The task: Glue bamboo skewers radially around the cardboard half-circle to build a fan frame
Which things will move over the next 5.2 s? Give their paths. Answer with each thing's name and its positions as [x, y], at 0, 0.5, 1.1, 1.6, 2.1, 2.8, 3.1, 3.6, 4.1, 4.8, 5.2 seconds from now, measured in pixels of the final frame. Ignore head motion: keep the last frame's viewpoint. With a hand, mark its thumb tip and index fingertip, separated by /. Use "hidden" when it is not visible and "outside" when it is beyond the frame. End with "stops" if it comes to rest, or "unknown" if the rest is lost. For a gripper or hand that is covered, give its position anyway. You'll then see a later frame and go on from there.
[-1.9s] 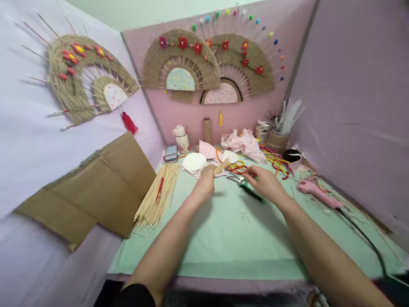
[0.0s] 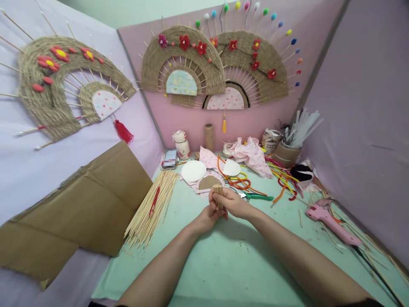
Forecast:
bundle of short bamboo skewers: [218, 196] [244, 208] [245, 218] [248, 205] [230, 199] [217, 193] [217, 194] [197, 176] [210, 181] stops
cardboard half-circle with pink fabric edge: [210, 182] [210, 182] [215, 180] [233, 234] [233, 238] stops
single bamboo skewer: hidden hidden hidden hidden hidden hidden hidden [232, 180] [233, 174] [230, 184] [223, 197]
left hand: [227, 207]/[226, 218] [204, 187]/[201, 182] [213, 188]/[214, 171] [229, 249]/[235, 224] [228, 193]/[235, 202] [225, 199]/[222, 199] [225, 198]/[221, 198] [203, 177]/[202, 184] [214, 183]/[212, 183] [222, 186]/[217, 183] [232, 197]/[221, 192]
right hand: [210, 194]/[210, 202] [236, 180]/[240, 185] [232, 193]/[234, 199] [240, 182]/[244, 186] [223, 175]/[225, 180] [216, 188]/[220, 190] [218, 189]/[222, 192] [229, 173]/[233, 177] [230, 170]/[234, 174] [225, 177]/[229, 180] [218, 184]/[221, 189]

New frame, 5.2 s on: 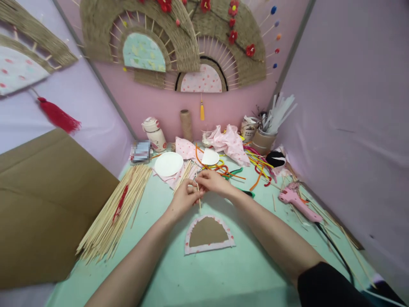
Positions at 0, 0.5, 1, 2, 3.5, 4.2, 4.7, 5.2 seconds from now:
single bamboo skewer: [198, 192] [195, 201] [199, 204] [199, 194] [198, 195] [194, 199] [197, 203] [197, 202]
pink hot glue gun: [297, 202] [297, 202] [297, 202] [297, 202] [305, 193] [299, 199] [240, 215] [226, 225]
left hand: [207, 192]/[196, 187] [201, 194]/[197, 203] [203, 198]/[199, 199] [204, 199]/[201, 200] [204, 193]/[200, 197] [201, 190]/[198, 196] [198, 195]/[196, 200] [199, 199]/[197, 203]
right hand: [193, 179]/[197, 183] [220, 253]/[203, 214] [214, 250]/[202, 212] [213, 252]/[203, 216] [304, 197]/[305, 200] [302, 200]/[290, 203] [243, 215]/[236, 226] [227, 228]/[238, 249]

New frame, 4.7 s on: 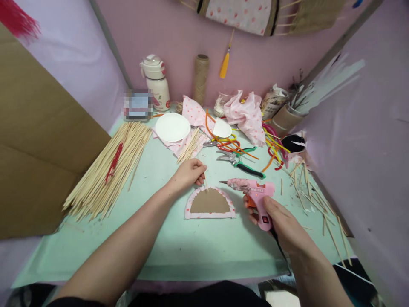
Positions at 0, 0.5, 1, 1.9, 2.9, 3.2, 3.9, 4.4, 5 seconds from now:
single bamboo skewer: [204, 175] [203, 173] [203, 172] [204, 172] [204, 171] [203, 172] [208, 168] stops
pink hot glue gun: [256, 194] [241, 203] [239, 203] [238, 199] [235, 193] [249, 193] [288, 205] [288, 207] [294, 211]
right hand: [260, 195]/[246, 204] [245, 207]/[248, 225] [244, 207]/[245, 224] [241, 203]/[246, 220] [237, 199]/[227, 197] [247, 202]/[238, 192] [286, 213]/[289, 203] [292, 211]/[298, 195] [207, 162]/[210, 168]

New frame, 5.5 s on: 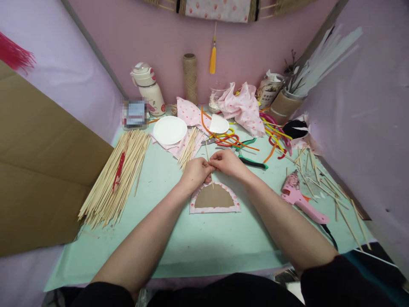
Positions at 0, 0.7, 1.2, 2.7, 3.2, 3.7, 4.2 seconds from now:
left hand: [214, 168]/[210, 171] [213, 170]/[210, 176] [212, 170]/[210, 175] [212, 169]/[209, 175] [212, 210]/[207, 181] [208, 209]/[209, 188] [205, 184]/[205, 185]
right hand: [211, 162]/[210, 166] [212, 164]/[210, 166] [212, 164]/[210, 165] [213, 163]/[210, 166] [216, 160]/[216, 160] [216, 176]/[213, 171] [216, 175]/[216, 172]

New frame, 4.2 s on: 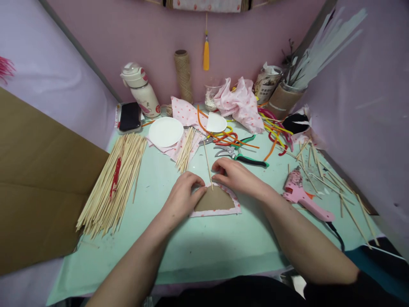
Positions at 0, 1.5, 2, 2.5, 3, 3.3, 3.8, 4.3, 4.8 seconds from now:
left hand: [204, 187]/[204, 188] [211, 182]/[209, 185] stops

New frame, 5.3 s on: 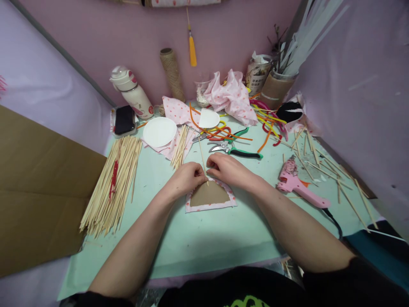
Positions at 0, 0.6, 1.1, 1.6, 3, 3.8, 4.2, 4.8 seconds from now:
single bamboo skewer: hidden hidden hidden hidden [159, 186] [158, 208] [156, 219] [156, 216]
pink hot glue gun: [297, 185] [297, 185] [297, 185] [297, 185] [291, 181] [326, 193] [259, 219] [238, 225]
left hand: [205, 178]/[202, 180] [205, 178]/[202, 180] [177, 150]/[175, 155] [168, 156]/[172, 158] [160, 182]/[154, 168] [166, 206]/[172, 204] [170, 216]/[178, 209] [165, 214]/[172, 215]
right hand: [211, 170]/[209, 168] [211, 170]/[209, 168] [209, 170]/[209, 169] [209, 171]/[210, 171] [271, 177]/[272, 171] [319, 208]/[320, 198] [252, 235]/[240, 221] [229, 235]/[219, 227]

